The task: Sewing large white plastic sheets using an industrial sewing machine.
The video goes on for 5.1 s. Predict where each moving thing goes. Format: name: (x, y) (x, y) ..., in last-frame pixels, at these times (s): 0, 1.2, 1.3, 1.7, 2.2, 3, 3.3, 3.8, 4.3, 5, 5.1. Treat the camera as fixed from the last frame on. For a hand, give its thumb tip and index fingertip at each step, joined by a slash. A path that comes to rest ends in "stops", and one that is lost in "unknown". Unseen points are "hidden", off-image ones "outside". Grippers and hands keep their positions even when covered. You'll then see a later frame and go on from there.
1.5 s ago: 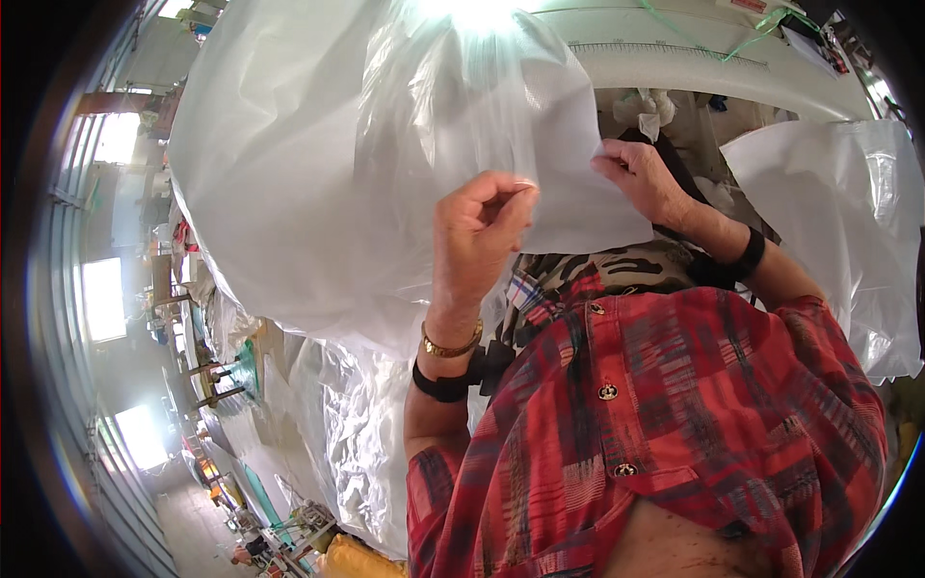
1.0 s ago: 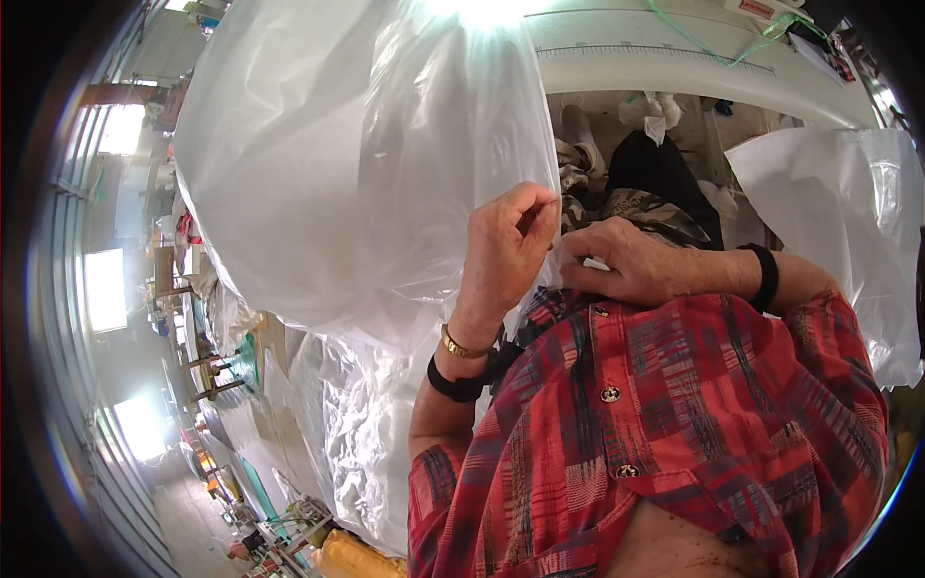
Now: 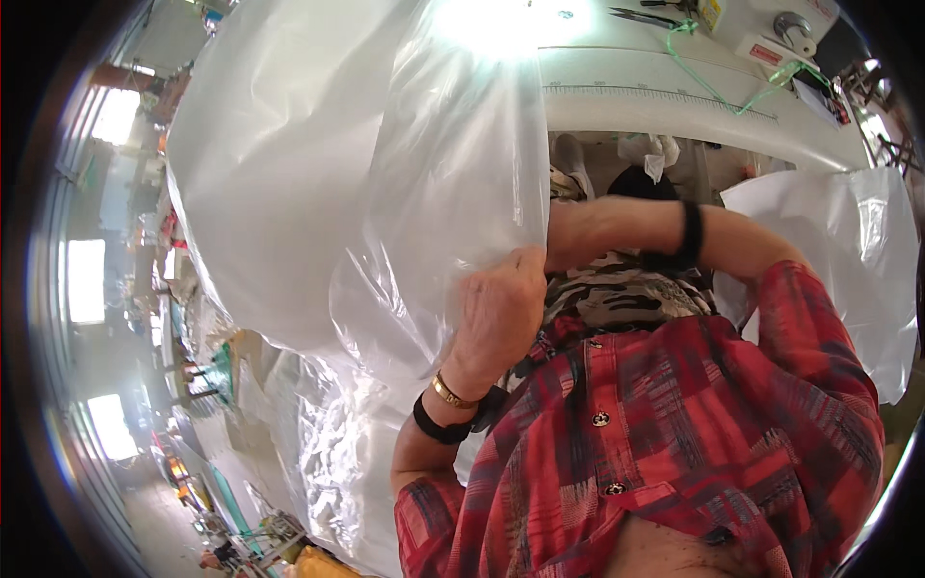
large white plastic sheet with clear liner: (354, 181) (363, 151) (363, 144) (350, 124) (334, 124) (318, 128) (325, 124) (330, 116) (328, 116) (322, 129) (322, 132)
left hand: (538, 267)/(538, 256) (527, 246)/(542, 227) (527, 232)/(539, 218) (530, 119)/(530, 127) (518, 49)/(514, 61) (405, 238)/(396, 215) (404, 241)/(393, 207) (350, 187)/(425, 147) (363, 184)/(378, 166) (336, 169)/(352, 162) (338, 173)/(357, 167)
right hand: (521, 261)/(506, 248) (525, 55)/(526, 43) (525, 54)/(530, 41) (530, 55)/(540, 47) (534, 52)/(541, 54) (529, 82)/(525, 49) (552, 96)/(551, 59) (552, 100)/(555, 94) (573, 69)/(558, 56) (551, 112)/(545, 131) (550, 127)/(545, 143)

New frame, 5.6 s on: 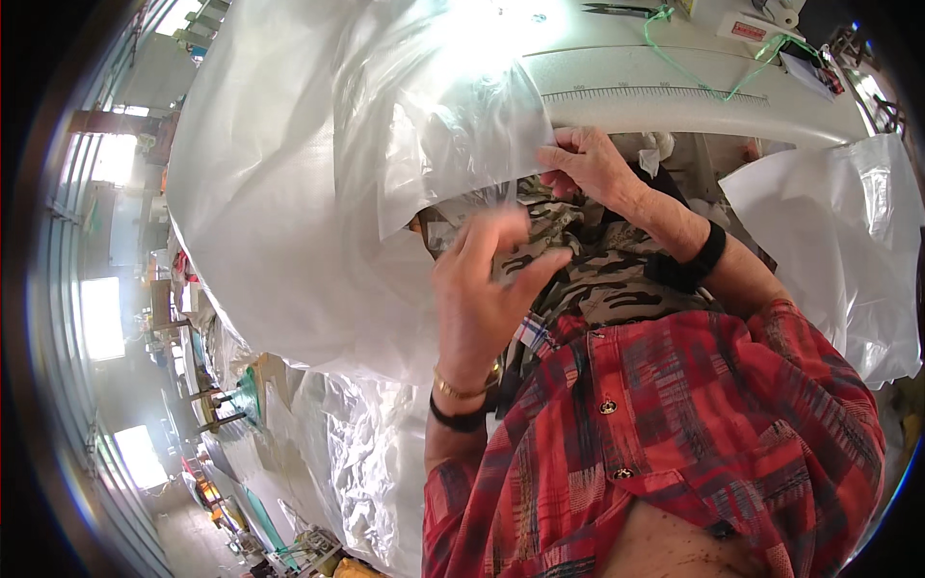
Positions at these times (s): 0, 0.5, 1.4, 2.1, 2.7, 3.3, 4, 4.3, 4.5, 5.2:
large white plastic sheet with clear liner: (321, 181) (324, 168) (328, 174) (337, 174) (325, 153) (317, 141) (295, 164) (296, 156) (290, 157) (289, 159)
left hand: (537, 229)/(519, 235) (552, 169)/(546, 172) (566, 195)/(570, 182) (584, 220)/(570, 191) (536, 161)/(542, 144) (511, 159)/(521, 145) (493, 52)/(482, 56) (493, 43)/(485, 54) (484, 34)/(484, 48) (500, 26)/(484, 60)
right hand: (540, 151)/(541, 167) (536, 152)/(529, 167) (560, 161)/(570, 156) (571, 158)/(548, 125) (572, 132)/(546, 119) (517, 81)/(508, 60) (514, 62)/(507, 55) (506, 52)/(510, 47) (503, 53)/(508, 47) (501, 50)/(499, 34)

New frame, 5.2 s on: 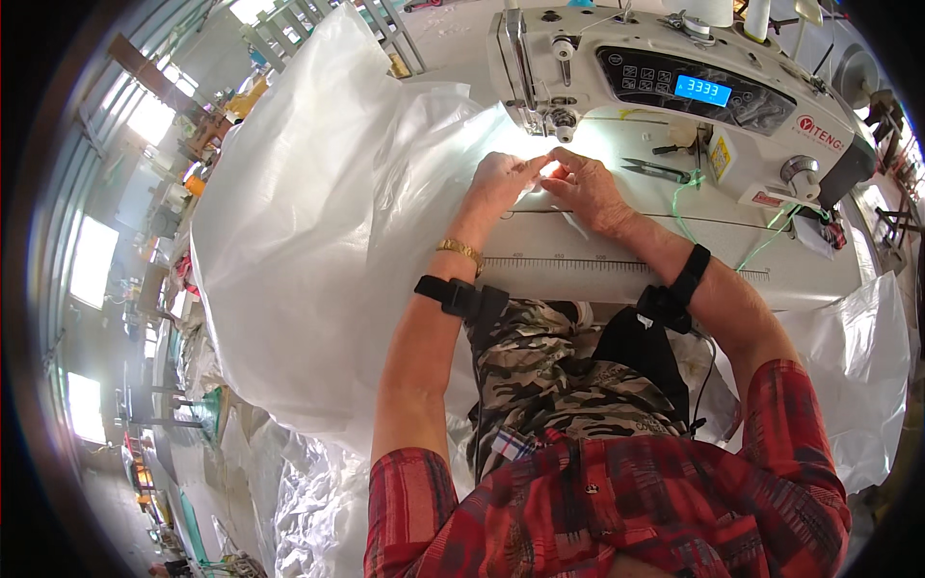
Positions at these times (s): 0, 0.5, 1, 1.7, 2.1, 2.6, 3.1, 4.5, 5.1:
large white plastic sheet with clear liner: (325, 234) (323, 233) (325, 232) (323, 236) (328, 227) (329, 232) (322, 242) (350, 315) (355, 312)
left hand: (551, 163)/(526, 191) (540, 174)/(525, 166) (533, 181)/(524, 179) (530, 185)/(529, 180) (531, 189)/(529, 186) (521, 183)/(523, 184) (521, 179)/(524, 180) (256, 327)/(252, 324) (388, 233)/(381, 227)
right hand: (545, 185)/(546, 166) (547, 179)/(549, 176) (553, 181)/(557, 174) (553, 184)/(554, 178) (562, 187)/(561, 182) (566, 194)/(568, 192) (568, 191)/(565, 180) (556, 223)/(551, 203) (492, 328)/(494, 328)

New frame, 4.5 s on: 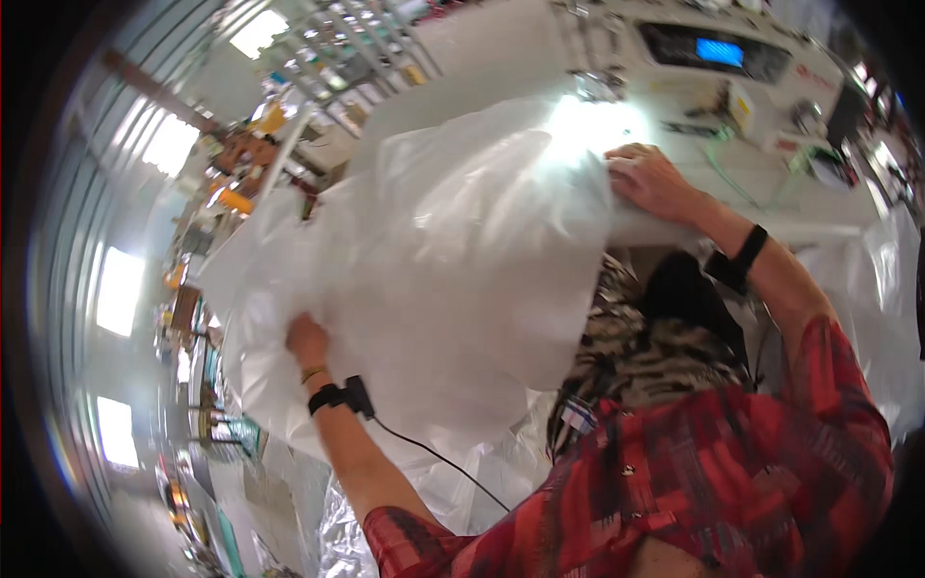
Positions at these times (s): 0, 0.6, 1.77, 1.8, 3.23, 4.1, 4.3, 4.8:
large white plastic sheet with clear liner: (426, 282) (434, 276) (454, 292) (450, 294) (468, 307) (443, 315) stops
left hand: (318, 308)/(313, 306) (465, 199)/(455, 197) (553, 280)/(545, 271) (545, 278)/(538, 272) (607, 325)/(599, 327) (599, 333)/(595, 336) (598, 336)/(597, 333) (591, 346)/(589, 307)
right hand: (622, 183)/(615, 167) (572, 284)/(569, 288) (603, 334)/(600, 345) (601, 334)/(598, 346) (607, 363)/(609, 361) (614, 160)/(609, 160) (616, 156)/(610, 153) (613, 156)/(608, 149)

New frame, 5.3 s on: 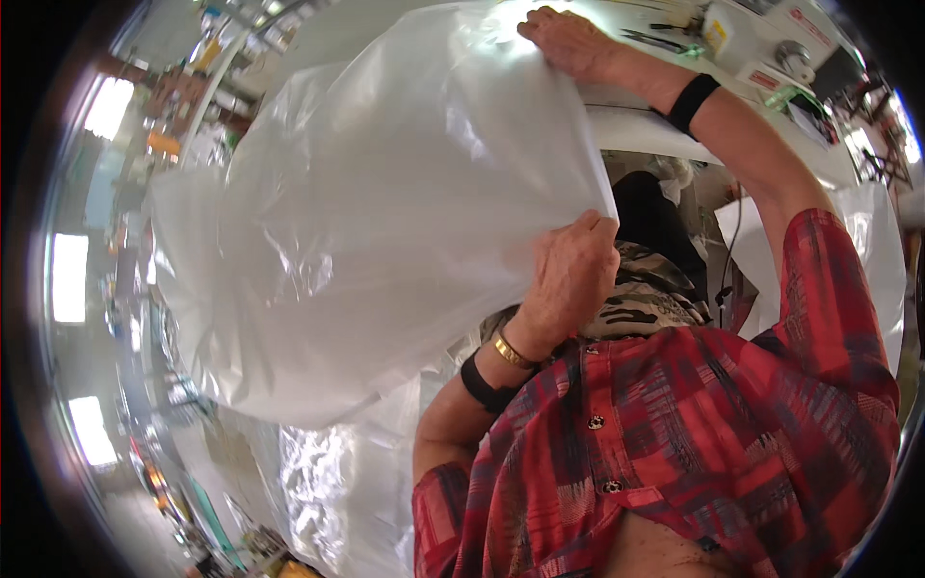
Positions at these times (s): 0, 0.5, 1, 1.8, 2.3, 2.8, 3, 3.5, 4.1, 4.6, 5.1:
large white plastic sheet with clear liner: (376, 217) (377, 203) (353, 176) (336, 211) (346, 208) (374, 221) (366, 227) (369, 228) (394, 238) (394, 249) (389, 251)
left hand: (599, 245)/(610, 227) (578, 243)/(581, 236) (541, 137)/(538, 136) (418, 113)/(395, 95) (426, 105)/(403, 85) (434, 115)/(402, 91) (428, 119)/(411, 103) (410, 171)/(418, 158) (552, 279)/(529, 244) (552, 267)/(548, 266) (565, 285)/(562, 280)
right hand: (548, 48)/(533, 41) (547, 105)/(551, 71) (538, 96)/(540, 65) (558, 86)/(540, 57) (512, 267)/(503, 257) (615, 290)/(612, 282) (555, 251)/(556, 244) (458, 281)/(447, 296) (531, 393)/(531, 391) (583, 245)/(582, 234) (569, 342)/(561, 324)

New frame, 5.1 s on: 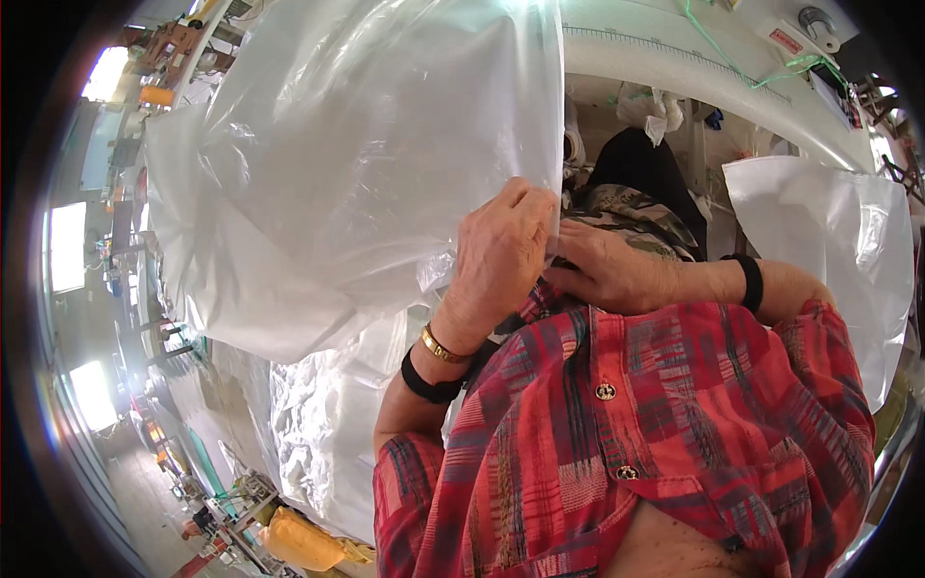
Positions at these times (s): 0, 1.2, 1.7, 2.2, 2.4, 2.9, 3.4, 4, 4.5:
large white plastic sheet with clear liner: (358, 166) (346, 158) (357, 93) (331, 80) (326, 86) (316, 122) (330, 121) (331, 124) (361, 129)
left hand: (547, 209)/(545, 203) (515, 225)/(530, 185) (521, 160)/(543, 138) (526, 22)/(524, 29) outside/(525, 6) (383, 43)/(365, 29) (393, 33)/(375, 21) (393, 29)/(375, 18) (385, 38)/(370, 25)
right hand: (551, 276)/(543, 256) (542, 0)/outside (532, 12)/outside (541, 10)/outside (549, 10)/outside outside (465, 166)/(481, 183) (474, 150)/(488, 151) (566, 212)/(554, 199)

